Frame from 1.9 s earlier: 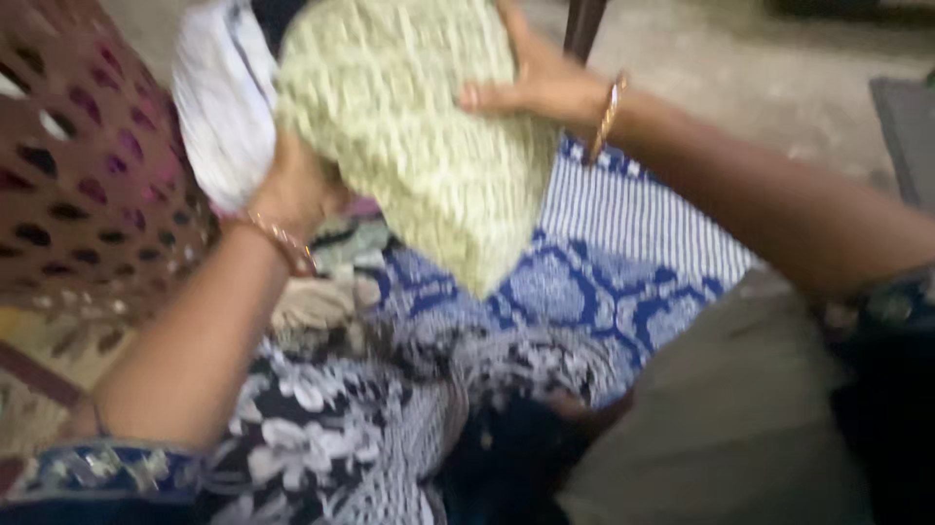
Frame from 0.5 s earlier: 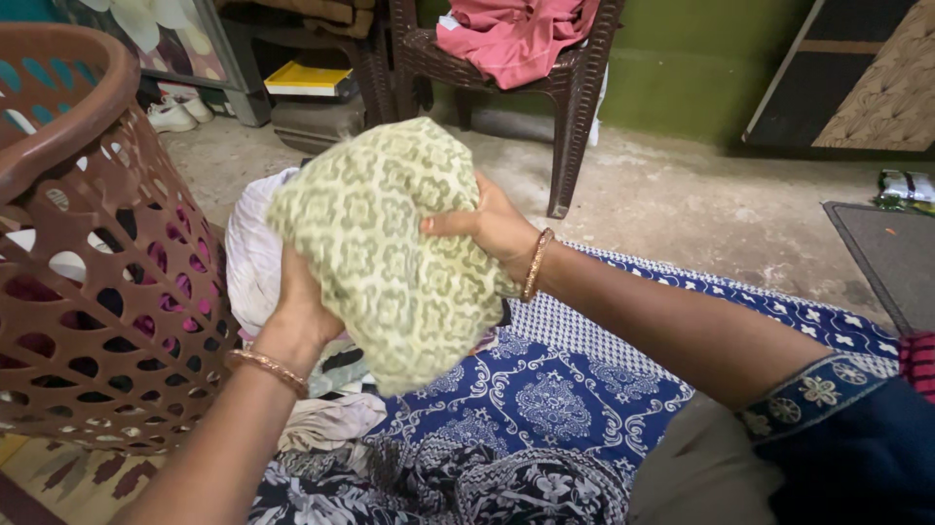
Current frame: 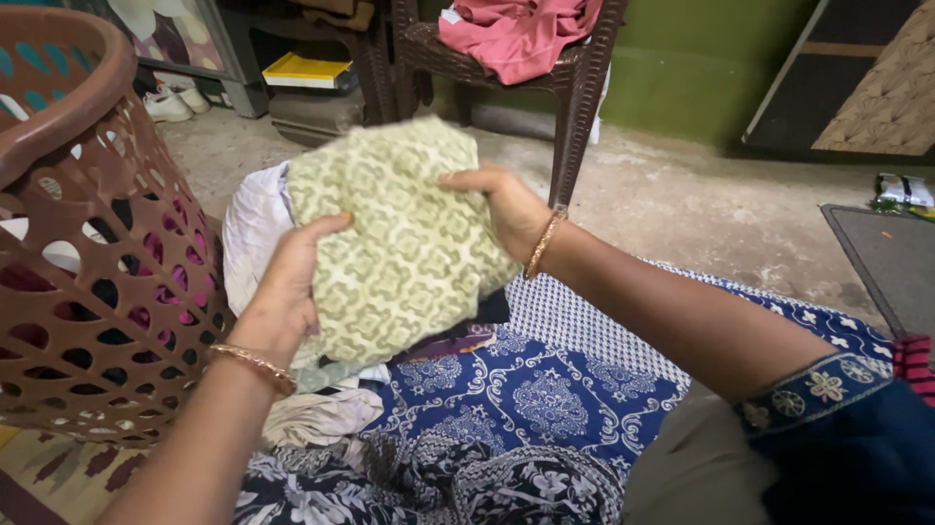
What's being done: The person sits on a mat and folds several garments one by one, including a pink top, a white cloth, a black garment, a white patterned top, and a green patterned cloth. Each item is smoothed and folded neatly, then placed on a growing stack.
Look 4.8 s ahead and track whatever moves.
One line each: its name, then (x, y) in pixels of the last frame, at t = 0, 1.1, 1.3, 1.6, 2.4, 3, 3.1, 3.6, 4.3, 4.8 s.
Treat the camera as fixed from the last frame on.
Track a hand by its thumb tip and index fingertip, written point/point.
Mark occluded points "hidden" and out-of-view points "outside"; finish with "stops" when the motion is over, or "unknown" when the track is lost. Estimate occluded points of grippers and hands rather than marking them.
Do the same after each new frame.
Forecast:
folded green geometric-patterned cloth: (394, 241) (375, 138) (364, 124) (325, 112) (348, 199) stops
left hand: (347, 218)/(365, 219) (329, 175)/(305, 125) (303, 131)/(284, 89) (263, 100)/(212, 54) (323, 201)/(270, 166) (312, 213)/(264, 188) (311, 214)/(267, 185) (308, 292)/(286, 223) (314, 275)/(266, 213) (309, 291)/(264, 218)
right hand: (443, 177)/(422, 164) (430, 144)/(425, 88) (412, 120)/(403, 57) (377, 103)/(385, 47) (373, 176)/(406, 128) (355, 283)/(304, 207) (359, 281)/(307, 206) (370, 242)/(320, 194) (364, 259)/(321, 196) (361, 265)/(317, 192)

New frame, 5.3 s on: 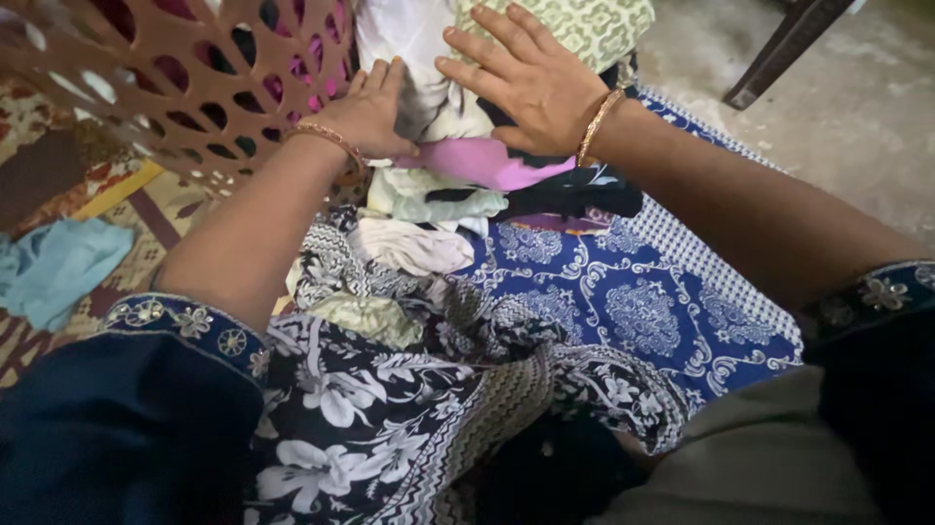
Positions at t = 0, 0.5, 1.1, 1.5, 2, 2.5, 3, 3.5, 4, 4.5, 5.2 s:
green leaf-print garment: (365, 318) (365, 318) (365, 318) (365, 318) (364, 301) (373, 297) (356, 208) (516, 119) (601, 191) (621, 181) (595, 198)
left hand: (416, 157)/(398, 54) (395, 189)/(398, 144) (405, 181)/(389, 153) (388, 184)/(386, 138) (358, 308)/(338, 255) (361, 291)/(360, 259) (295, 187)/(302, 184) outside outside (625, 30)/(638, 4) (598, 109)/(593, 78)
right hand: (498, 138)/(441, 60) (472, 189)/(418, 150) (429, 282)/(389, 267) (412, 296)/(375, 269) (382, 320)/(368, 280) (352, 270)/(347, 274) (336, 117)/(303, 110) outside (664, 99)/(656, 36) (701, 66)/(682, 58) (700, 39)/(686, 37)

